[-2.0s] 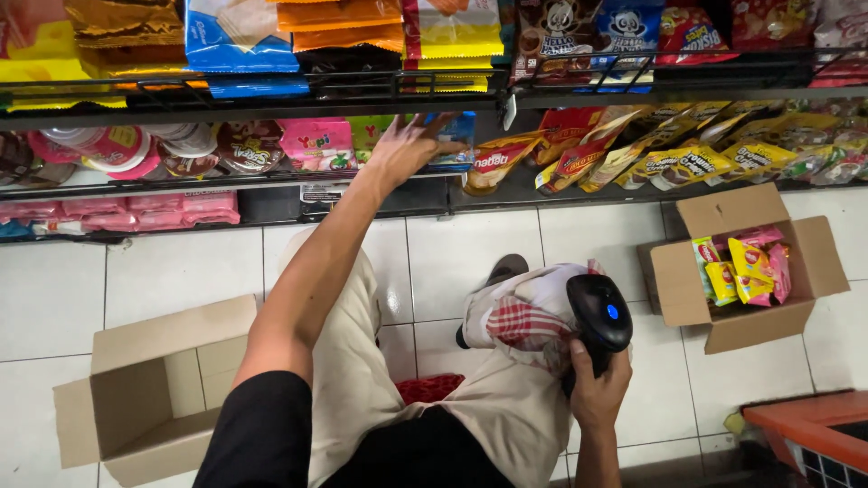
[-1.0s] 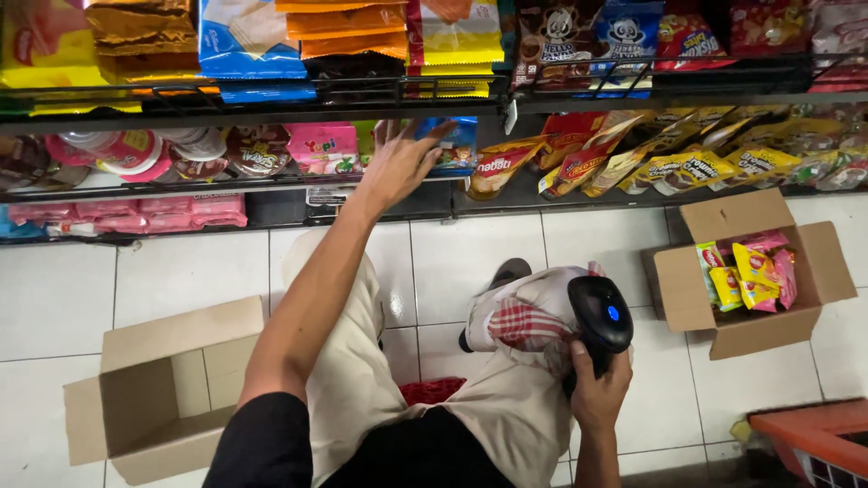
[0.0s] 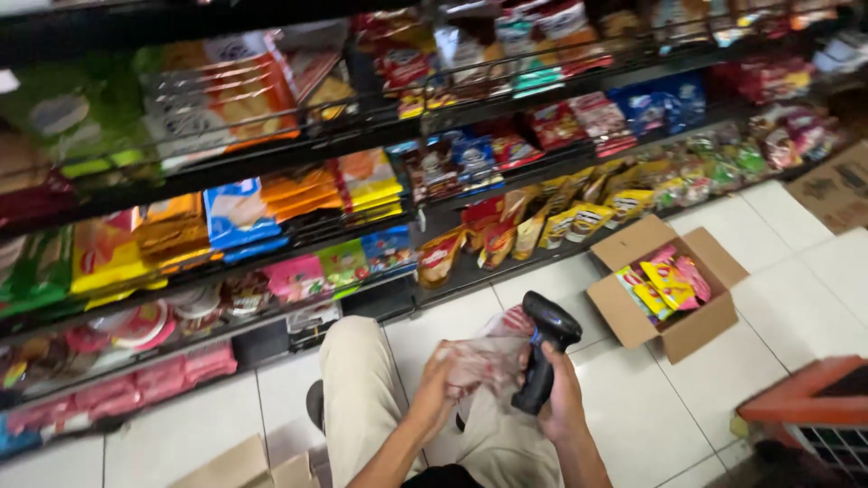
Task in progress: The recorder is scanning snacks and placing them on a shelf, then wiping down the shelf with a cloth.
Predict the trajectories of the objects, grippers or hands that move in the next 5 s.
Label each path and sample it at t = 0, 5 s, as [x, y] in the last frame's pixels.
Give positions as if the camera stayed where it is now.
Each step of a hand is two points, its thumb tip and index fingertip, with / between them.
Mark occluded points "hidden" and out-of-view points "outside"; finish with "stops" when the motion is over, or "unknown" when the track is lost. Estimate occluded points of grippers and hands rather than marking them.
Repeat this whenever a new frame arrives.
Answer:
left hand: [453, 351]/[466, 352] [615, 222]/[646, 245]

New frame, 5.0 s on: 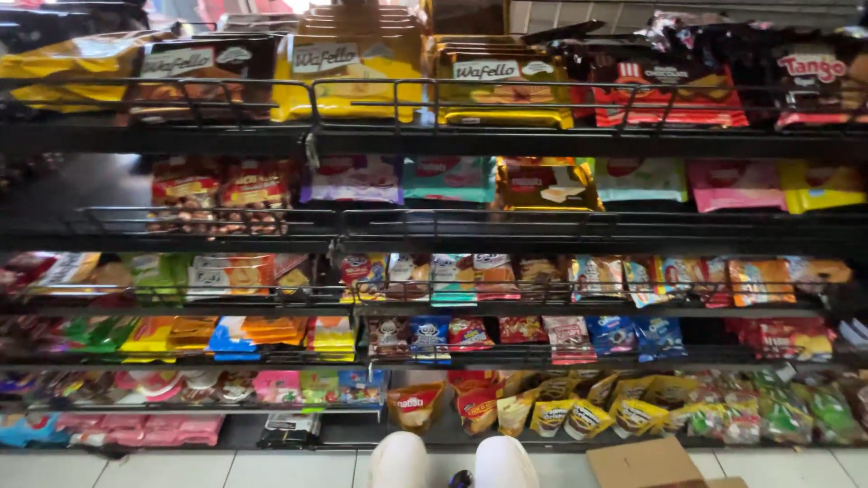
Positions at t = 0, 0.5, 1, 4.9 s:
white and red checked cloth: hidden [403, 466] [461, 481] hidden
left hand: [374, 436]/[395, 461] [420, 413]/[440, 430] outside/[477, 474] unknown

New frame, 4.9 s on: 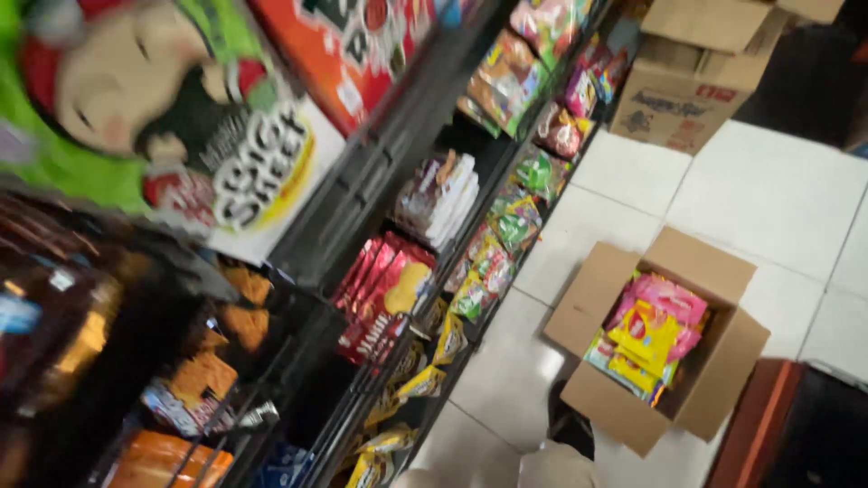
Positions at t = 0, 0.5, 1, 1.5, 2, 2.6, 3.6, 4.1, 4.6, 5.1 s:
blue and brown Malkist cracker packet: [197, 386] [197, 386] [197, 386] [197, 386] [197, 386] [197, 386] [197, 386] [92, 426] [105, 398] [88, 411]

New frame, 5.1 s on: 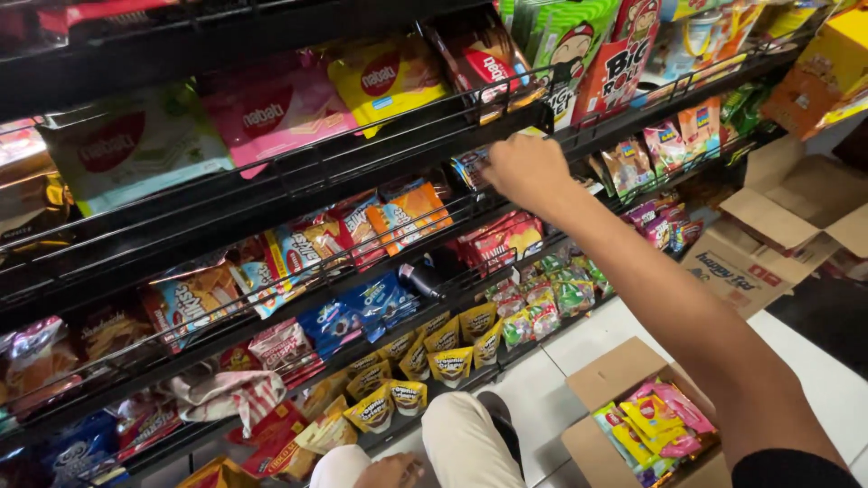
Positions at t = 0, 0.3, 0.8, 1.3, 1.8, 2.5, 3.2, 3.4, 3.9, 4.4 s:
orange Malkist cracker packet: [410, 217] [410, 217] [409, 221] [461, 212] [458, 431] [458, 422] [453, 428] [446, 427] [464, 421] [487, 186]
blue and brown Malkist cracker packet: [476, 167] [469, 166] [482, 166] [493, 166] stops
dark brown Malkist cracker packet: hidden hidden hidden [427, 197] [427, 197] [435, 189] [444, 189] [445, 188] [451, 200] [451, 200]
red Malkist cracker packet: [361, 230] [361, 230] [361, 230] [361, 230] hidden hidden hidden hidden hidden [376, 242]
left hand: [420, 474]/[418, 464] [421, 474]/[419, 466] [422, 477]/[420, 466] [423, 426]/[429, 413] [410, 233]/[426, 201] [452, 224]/[440, 203] [450, 200]/[440, 194] [450, 199]/[439, 194] [436, 192]/[428, 195] [367, 207]/[363, 188]
right hand: [479, 172]/[501, 164] [455, 201]/[470, 195] [412, 218]/[407, 193] [477, 222]/[475, 199] [468, 438]/[469, 423] [469, 427]/[472, 415] [462, 433]/[468, 422] [456, 434]/[462, 423] [477, 421]/[477, 409] [508, 178]/[510, 184]

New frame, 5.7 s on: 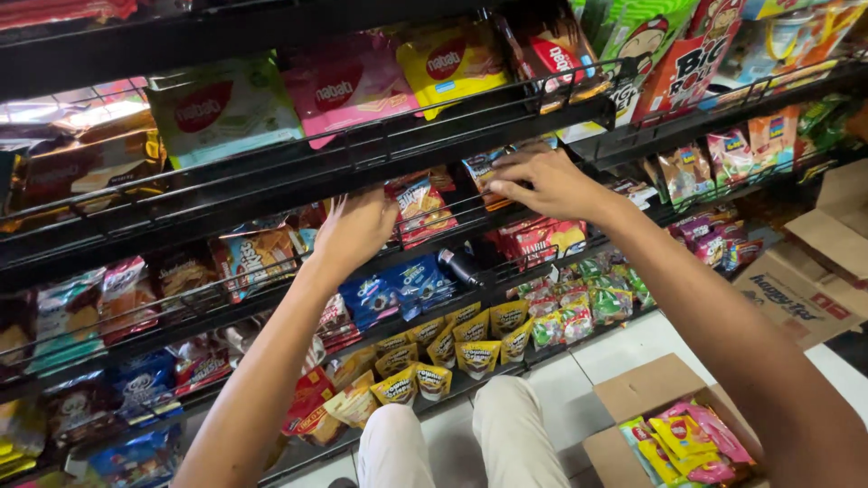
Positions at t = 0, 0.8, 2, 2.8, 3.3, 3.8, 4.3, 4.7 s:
red Malkist cracker packet: [423, 210] [423, 210] [436, 199] [440, 188] [423, 199] [436, 201] [442, 228] hidden
yellow-edged blue Malkist cracker packet: hidden hidden hidden [349, 225] [368, 212] [390, 197] [423, 203] [425, 205]
left hand: [394, 205]/[383, 188] [383, 225]/[389, 212] [423, 205]/[405, 215] [351, 237]/[327, 187] [377, 202]/[360, 182] [404, 197]/[391, 200] [430, 210]/[411, 227] [430, 209]/[407, 215]
right hand: [497, 187]/[493, 181] [417, 213]/[417, 175] [443, 189]/[459, 184] [362, 225]/[360, 188] [422, 185]/[424, 175] [451, 189]/[455, 176] [458, 197]/[465, 188] [463, 199]/[471, 189]

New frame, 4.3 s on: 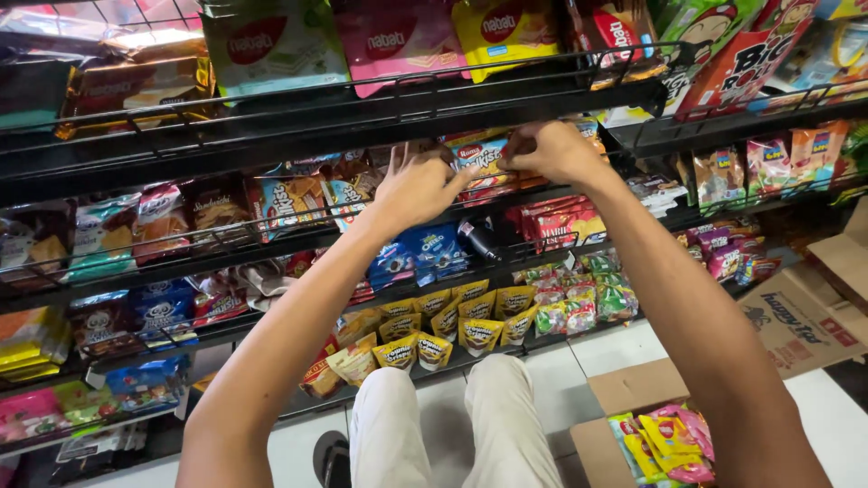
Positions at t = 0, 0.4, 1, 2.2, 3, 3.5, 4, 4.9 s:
light blue and white cracker packet: [349, 194] [349, 194] [349, 194] [369, 196] [402, 163] [413, 166] stops
left hand: [477, 173]/[451, 189] [475, 173]/[448, 176] [475, 180]/[457, 188] [359, 180]/[355, 169] [389, 166]/[365, 172] [399, 176]/[382, 188] [408, 178]/[396, 186] [411, 218]/[398, 187]
right hand: [503, 166]/[511, 158] [506, 170]/[515, 161] [501, 158]/[513, 150] [378, 184]/[369, 160] [417, 155]/[429, 140] [422, 167]/[434, 153] [429, 172]/[436, 166] [428, 185]/[411, 146]

